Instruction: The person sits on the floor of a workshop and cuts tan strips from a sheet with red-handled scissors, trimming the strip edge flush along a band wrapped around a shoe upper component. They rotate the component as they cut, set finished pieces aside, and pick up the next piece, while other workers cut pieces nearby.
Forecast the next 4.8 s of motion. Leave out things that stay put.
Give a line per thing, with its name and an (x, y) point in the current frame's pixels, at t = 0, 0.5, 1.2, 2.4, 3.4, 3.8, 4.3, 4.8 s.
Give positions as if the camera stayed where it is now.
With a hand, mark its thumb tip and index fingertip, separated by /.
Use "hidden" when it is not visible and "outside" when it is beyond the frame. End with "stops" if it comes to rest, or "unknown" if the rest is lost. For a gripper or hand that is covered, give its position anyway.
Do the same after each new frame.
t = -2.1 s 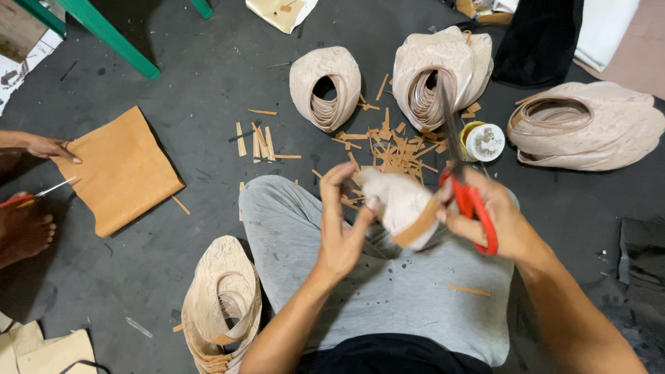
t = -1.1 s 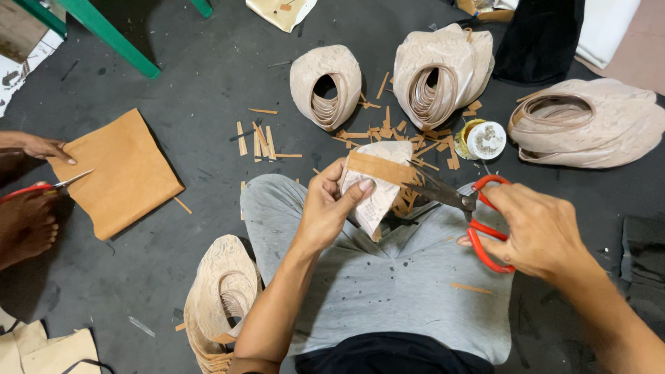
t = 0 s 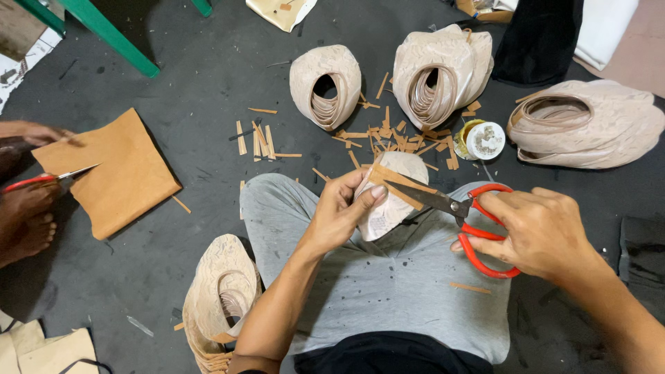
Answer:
red-handled scissors: (459, 210) (457, 210) (486, 202) (458, 186) (450, 188) (471, 198) (450, 216) (434, 222)
beige shoe upper with tan band: (393, 193) (392, 191) (398, 186) (326, 79) stops
beige shoe upper with tan band: (226, 288) (226, 288) (226, 288) (226, 288) (194, 256) (382, 183) (365, 180) (367, 180)
left hand: (379, 190)/(390, 175) (384, 195)/(393, 179) (383, 195)/(391, 181) (329, 105)/(319, 80) (160, 265)/(181, 271) (348, 174)/(366, 169) (371, 194)/(363, 174) (380, 188)/(370, 167)
right hand: (457, 248)/(488, 207) (457, 249)/(482, 203) (475, 216)/(487, 199) (437, 181)/(447, 190) (430, 190)/(439, 192) (420, 229)/(439, 208) (436, 239)/(446, 230) (420, 251)/(450, 226)

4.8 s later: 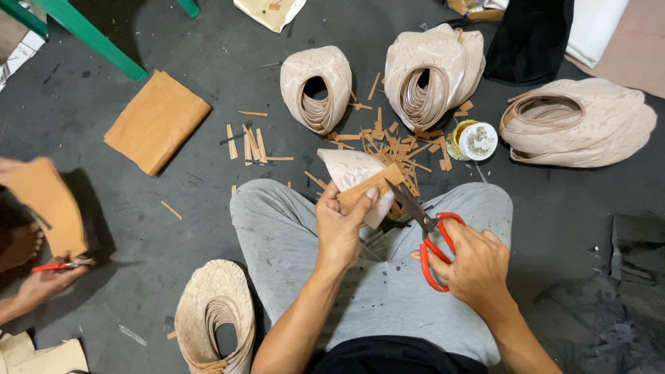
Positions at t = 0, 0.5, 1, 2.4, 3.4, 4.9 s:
red-handled scissors: (428, 224) (426, 220) (426, 223) (447, 216) (441, 212) (468, 210)
beige shoe upper with tan band: (359, 184) (354, 190) (353, 194) (379, 181) (387, 190) (381, 189)
left hand: (373, 191)/(363, 171) (376, 195)/(365, 176) (375, 194)/(363, 176) (381, 203)/(384, 181) (391, 212)/(395, 198) (372, 194)/(367, 181)
right hand: (414, 254)/(444, 229) (409, 250)/(446, 227) (417, 252)/(441, 234) (450, 250)/(473, 214) (447, 245)/(470, 215) (461, 250)/(489, 204)

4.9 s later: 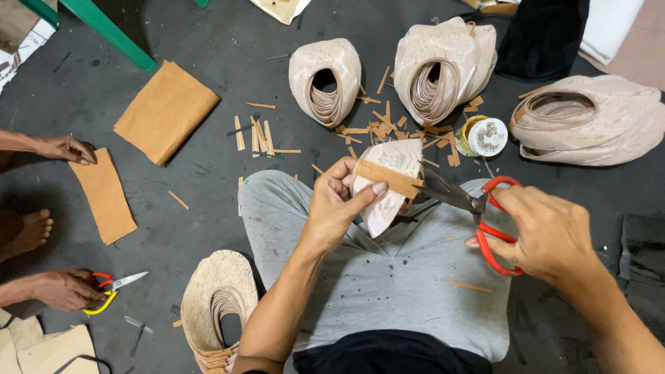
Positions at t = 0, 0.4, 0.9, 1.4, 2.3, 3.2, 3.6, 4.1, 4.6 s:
red-handled scissors: (476, 206) (464, 207) (466, 211) (463, 212) (457, 212) (458, 208) (459, 210) (473, 207) (460, 210)
beige shoe upper with tan band: (389, 183) (392, 190) (391, 192) (395, 191) (402, 199) (401, 196) (402, 197) (397, 189) (400, 197)
left hand: (381, 187)/(375, 174) (387, 192)/(383, 175) (379, 186)/(382, 176) (381, 188)/(390, 179) (389, 195)/(395, 191) (389, 196)/(396, 190) (390, 196)/(396, 191) (382, 190)/(388, 178) (398, 201)/(399, 190)
right hand: (468, 245)/(498, 200) (462, 242)/(495, 200) (467, 246)/(496, 211) (464, 248)/(494, 212) (459, 247)/(485, 210) (460, 242)/(489, 207) (460, 246)/(490, 214) (469, 245)/(500, 207) (460, 244)/(490, 208)

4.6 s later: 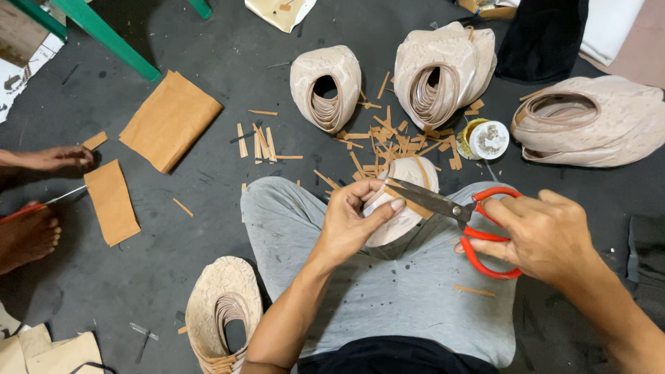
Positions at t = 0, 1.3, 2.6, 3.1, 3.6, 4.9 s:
red-handled scissors: (462, 214) (502, 172) (477, 182) (465, 184) (459, 187) (479, 197)
beige shoe upper with tan band: (402, 202) (407, 196) (324, 73) (326, 78) (326, 84) (326, 84)
beige shoe upper with tan band: (223, 309) (223, 309) (223, 309) (223, 309) (224, 310) (397, 194)
left hand: (399, 206)/(400, 195) (390, 201)/(395, 181) (347, 117)/(344, 114) (335, 115)/(322, 90) (270, 298)/(242, 291) (386, 213)/(389, 194)
right hand: (463, 248)/(492, 212) (445, 203)/(464, 191) (442, 181)/(459, 174) (434, 178)/(449, 168) (431, 189)/(445, 184) (439, 228)/(450, 212)

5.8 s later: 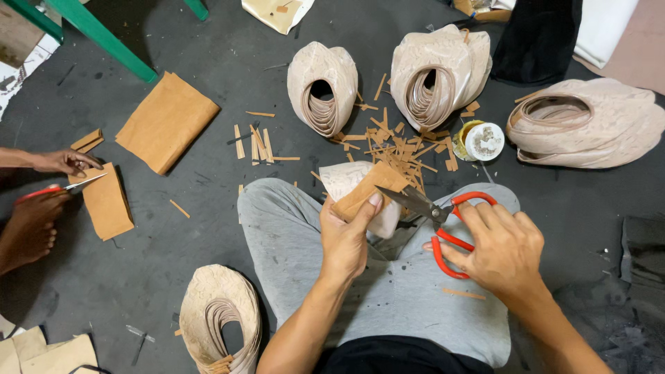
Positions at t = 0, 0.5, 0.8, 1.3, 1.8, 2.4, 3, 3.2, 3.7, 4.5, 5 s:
red-handled scissors: (439, 214) (433, 215) (446, 212) (467, 213) (456, 216) (452, 214) (447, 217) (448, 214) (500, 176) (470, 191) (463, 206)
beige shoe upper with tan band: (364, 196) (359, 199) (359, 194) (375, 176) (382, 189) (370, 180) (380, 189) (382, 188) (419, 192) (402, 193) (378, 179)
left hand: (375, 199)/(363, 177) (379, 202)/(362, 182) (372, 201)/(356, 174) (374, 201)/(374, 170) (385, 203)/(389, 179) (382, 197)/(387, 181) (398, 214)/(402, 203) (396, 209)/(401, 198) (396, 209)/(387, 180) (396, 204)/(397, 187) (385, 199)/(392, 191)
right hand: (430, 246)/(461, 216) (427, 250)/(456, 219) (435, 245)/(460, 227) (461, 254)/(489, 210) (453, 253)/(482, 214) (452, 252)/(482, 214) (450, 251)/(473, 213) (454, 250)/(478, 217) (452, 213)/(463, 199) (438, 217)/(448, 202) (464, 243)/(490, 195)

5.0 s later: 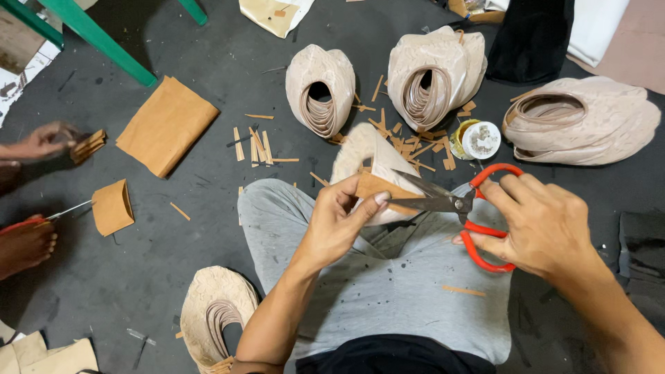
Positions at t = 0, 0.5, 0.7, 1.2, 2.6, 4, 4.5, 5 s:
red-handled scissors: (461, 204) (451, 210) (452, 211) (501, 168) (464, 209) (461, 214) (456, 212) (476, 195)
beige shoe upper with tan band: (376, 177) (377, 189) (375, 186) (420, 197) (389, 189) (391, 192) (397, 193) (394, 174)
left hand: (384, 197)/(391, 189) (389, 205)/(398, 196) (387, 205)/(394, 196) (396, 210)/(396, 214) (376, 203)/(374, 175) (378, 198)/(383, 189) (386, 200)/(388, 189) (368, 181)/(372, 175)
right hand: (463, 240)/(487, 192) (451, 246)/(479, 206) (455, 246)/(481, 212) (454, 208)/(472, 192) (458, 249)/(487, 197) (461, 250)/(491, 210) (460, 247)/(488, 214) (467, 221)/(469, 213)

